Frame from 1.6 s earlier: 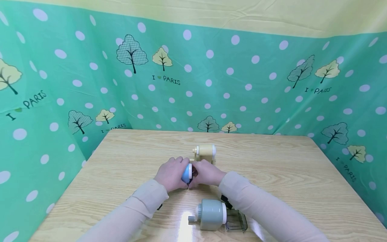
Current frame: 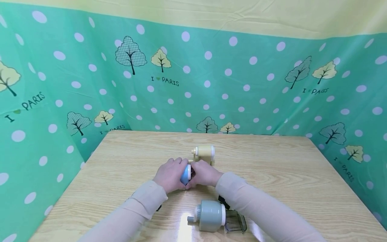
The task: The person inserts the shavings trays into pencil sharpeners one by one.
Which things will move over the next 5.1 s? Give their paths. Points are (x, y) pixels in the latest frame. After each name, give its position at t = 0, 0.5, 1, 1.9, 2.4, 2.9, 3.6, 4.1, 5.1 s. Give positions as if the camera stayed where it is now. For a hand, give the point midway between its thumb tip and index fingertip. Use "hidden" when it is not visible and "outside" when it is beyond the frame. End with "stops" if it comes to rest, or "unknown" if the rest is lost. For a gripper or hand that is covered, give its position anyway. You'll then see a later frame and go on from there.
left hand: (185, 178) (185, 178) (186, 178) (195, 171) (205, 179) (216, 198) (224, 211) (227, 216) (221, 222)
right hand: (183, 181) (183, 180) (184, 178) (203, 170) (216, 185) (224, 205) (232, 225) (236, 225) (235, 225)

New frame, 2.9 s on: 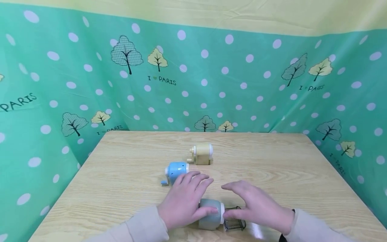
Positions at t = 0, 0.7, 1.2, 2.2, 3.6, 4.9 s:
left hand: (213, 196) (221, 208) (224, 213) (219, 219) stops
right hand: (221, 203) (229, 222) (233, 221) (232, 222) (230, 221) (224, 220)

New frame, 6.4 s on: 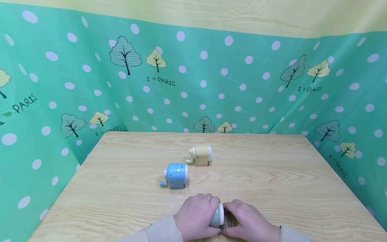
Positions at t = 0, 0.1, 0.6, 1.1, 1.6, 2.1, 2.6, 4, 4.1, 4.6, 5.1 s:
smoky transparent shavings tray of the green sharpener: (227, 219) (227, 219) (227, 219) (226, 218) (226, 219) (226, 219) (226, 220) (224, 221) (224, 221) (222, 225) (221, 226)

